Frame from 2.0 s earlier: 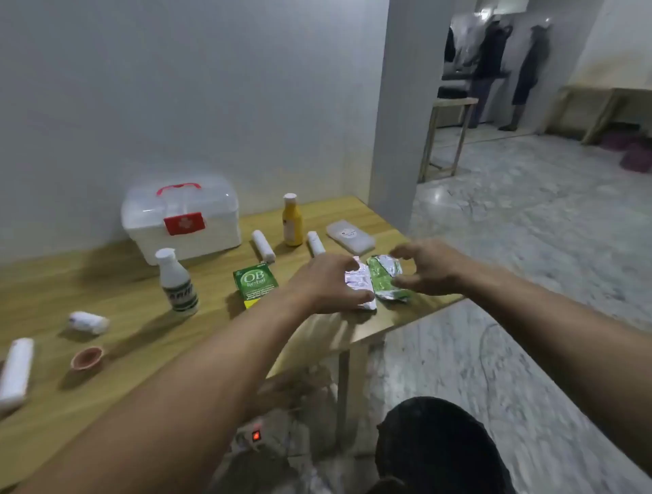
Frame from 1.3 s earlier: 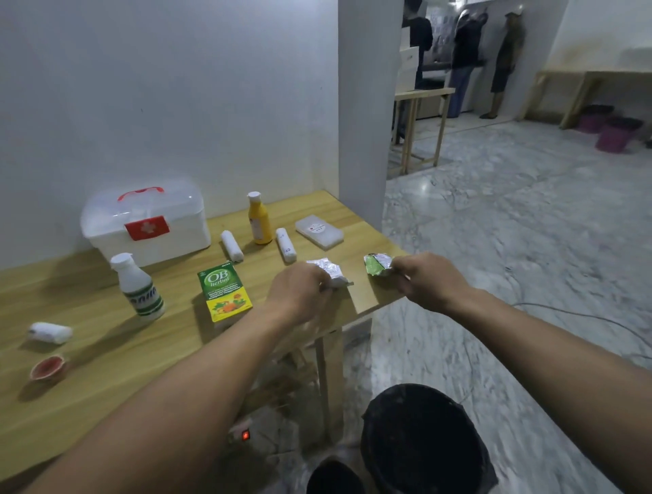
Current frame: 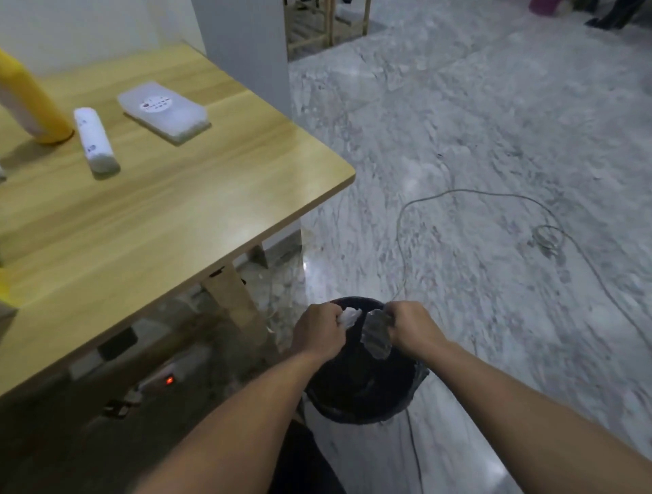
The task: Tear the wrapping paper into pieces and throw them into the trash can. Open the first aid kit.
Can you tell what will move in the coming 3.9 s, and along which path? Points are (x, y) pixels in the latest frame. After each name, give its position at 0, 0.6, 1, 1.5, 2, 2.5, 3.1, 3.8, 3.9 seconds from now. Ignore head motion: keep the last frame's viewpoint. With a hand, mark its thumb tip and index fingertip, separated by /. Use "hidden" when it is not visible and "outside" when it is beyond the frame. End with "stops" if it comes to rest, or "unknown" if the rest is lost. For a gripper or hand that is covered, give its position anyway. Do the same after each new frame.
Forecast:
green and silver foil wrapper piece: (377, 332) (347, 386) (347, 386) hidden hidden hidden hidden hidden hidden
left hand: (340, 318)/(335, 333) (335, 308)/(327, 288) (356, 268)/(339, 231) (130, 176)/(116, 84) outside outside outside outside outside
right hand: (390, 323)/(386, 323) (373, 302)/(374, 286) (382, 257)/(382, 231) (260, 155)/(241, 90) outside outside outside outside outside

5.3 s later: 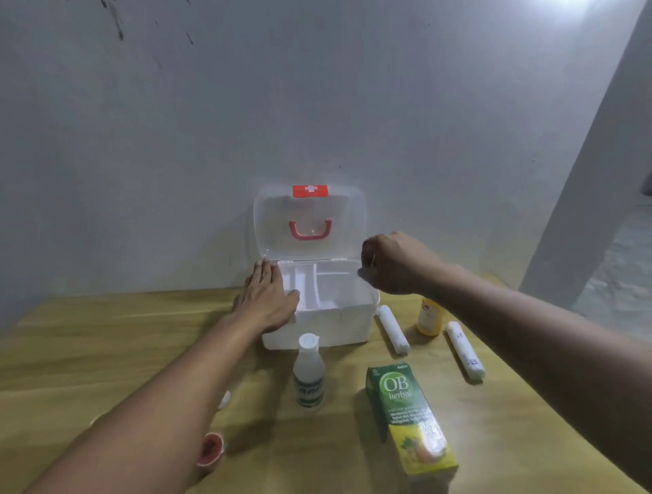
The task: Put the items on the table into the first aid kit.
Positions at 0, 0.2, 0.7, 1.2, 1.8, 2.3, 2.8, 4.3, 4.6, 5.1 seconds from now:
green and yellow OB Herbal box: (410, 421) (410, 423) (387, 267) (347, 261) (338, 300) (327, 298) stops
flat clear plastic case: (502, 330) (502, 330) (502, 330) (502, 330) (502, 330) (502, 330) hidden (373, 264) (331, 288) (324, 291)
left hand: (295, 287)/(272, 259) (296, 288)/(273, 260) (296, 290)/(279, 257) (295, 289)/(274, 257) (295, 288)/(276, 258) (296, 289)/(277, 258) (296, 290)/(278, 258) (310, 279)/(300, 255) (307, 279)/(299, 254) (315, 280)/(304, 259)
right hand: (362, 269)/(368, 265) (372, 385)/(405, 366) (377, 236)/(386, 234) (343, 228)/(365, 235) (354, 271)/(352, 273) (326, 308)/(329, 290) (352, 274)/(341, 261) (390, 281)/(387, 258) (345, 293)/(339, 271) (326, 301)/(327, 283)

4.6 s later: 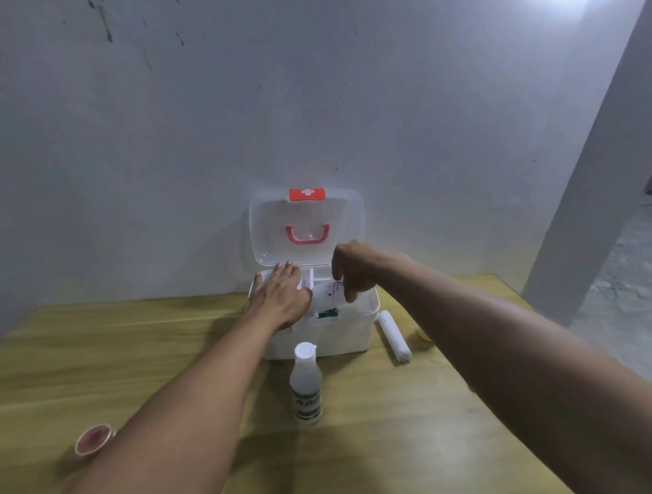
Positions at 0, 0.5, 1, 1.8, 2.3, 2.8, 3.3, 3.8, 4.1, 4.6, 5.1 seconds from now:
yellow bottle with white cap: (424, 337) (424, 337) (435, 316) (337, 293) (325, 303) stops
white bottle with green label: (306, 383) (306, 383) (306, 383) (306, 383) (306, 383) (308, 388) (361, 264) (354, 296) stops
long white gauze roll: (393, 336) (393, 336) (393, 336) (393, 336) (393, 336) (393, 336) (393, 336) (393, 336) (393, 336) (425, 359) (446, 366)
right hand: (343, 299)/(337, 275) (324, 307)/(325, 288) (434, 304)/(433, 283) (343, 271)/(340, 270) (326, 296)/(327, 270) (308, 374)/(306, 354) (356, 244)/(362, 239) (351, 291)/(356, 280) (402, 278)/(392, 279) (421, 348)/(414, 326) (433, 342)/(443, 338)

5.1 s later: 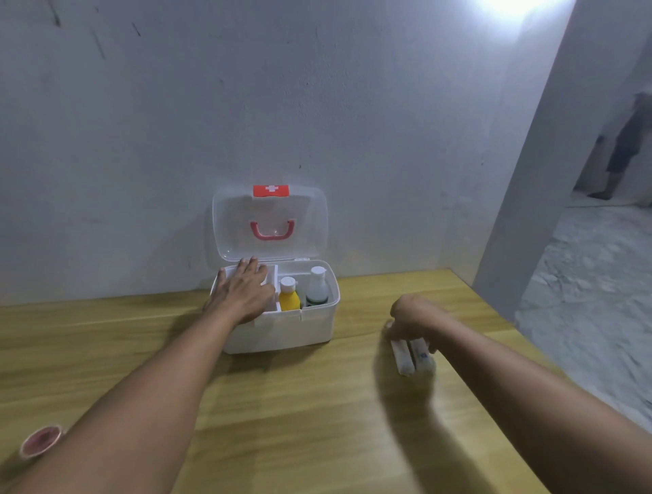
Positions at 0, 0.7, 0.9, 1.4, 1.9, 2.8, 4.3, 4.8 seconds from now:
long white gauze roll: (400, 352) (313, 278) (311, 279) (313, 290) (315, 299) hidden hidden hidden
long white gauze roll: (421, 352) (320, 274) (318, 275) (324, 287) (327, 294) hidden hidden hidden
red and white tape roll: hidden hidden hidden hidden hidden (165, 456) (83, 418) (45, 404)
left hand: (267, 280)/(263, 259) (266, 281)/(263, 259) (266, 281)/(263, 259) (266, 280)/(262, 258) (267, 282)/(262, 259) (243, 257)/(248, 238) (82, 424)/(94, 398) (53, 411)/(57, 387)
right hand: (390, 331)/(399, 327) (314, 257)/(317, 247) (313, 259)/(318, 251) (311, 293)/(307, 293) (306, 207)/(301, 176) (293, 284)/(290, 277) (289, 287)/(299, 278) (291, 286)/(299, 283)

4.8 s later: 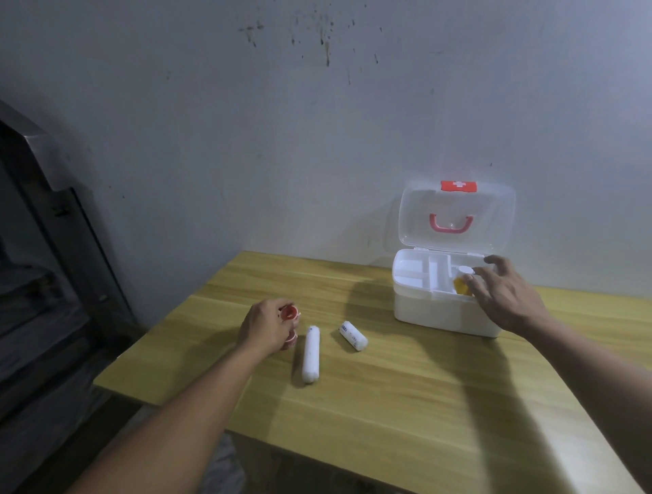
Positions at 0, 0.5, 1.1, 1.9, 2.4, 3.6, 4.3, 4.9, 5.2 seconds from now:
red and white tape roll: (289, 313) (299, 320) (382, 259) (421, 282) stops
red and white tape roll: (290, 336) (332, 306) (387, 265) (416, 274) hidden (417, 274) stops
long white gauze roll: (311, 354) (311, 354) (311, 354) hidden hidden (346, 355) (420, 249) (435, 268) (442, 277)
short white gauze roll: (354, 335) (354, 335) (354, 335) (354, 335) (354, 335) hidden (421, 242) (421, 265) (420, 264)
left hand: (296, 318)/(297, 304) (302, 328)/(299, 306) (390, 266)/(388, 262) (404, 278)/(427, 269) (419, 286)/(424, 262) (356, 327)/(356, 322) (430, 254)/(417, 234) (424, 243)/(432, 233) (447, 248)/(438, 230)

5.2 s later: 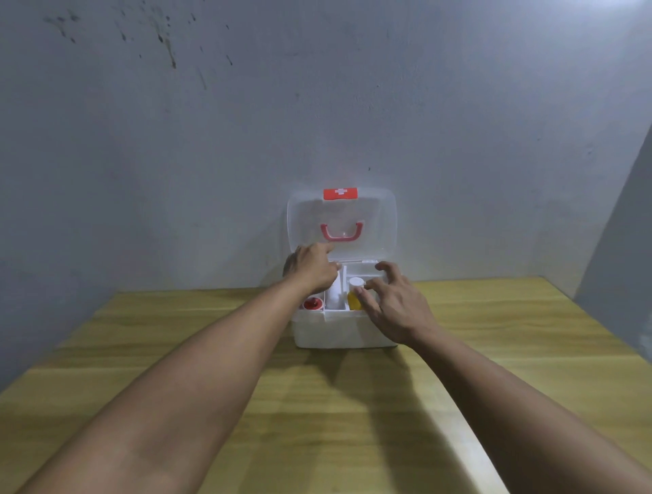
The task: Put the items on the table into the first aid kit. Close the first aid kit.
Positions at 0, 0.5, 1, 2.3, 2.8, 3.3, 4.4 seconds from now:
left hand: (338, 260)/(329, 242) (316, 236)/(308, 229) (293, 213)/(302, 200) (333, 318)/(318, 275) (337, 320)/(317, 285) (336, 318)/(316, 289) (333, 295)/(317, 262)
right hand: (356, 285)/(364, 287) (356, 285)/(365, 282) (368, 221)/(377, 197) (356, 321)/(362, 275) (356, 321)/(361, 276) (358, 322)/(362, 278) (355, 295)/(359, 259)

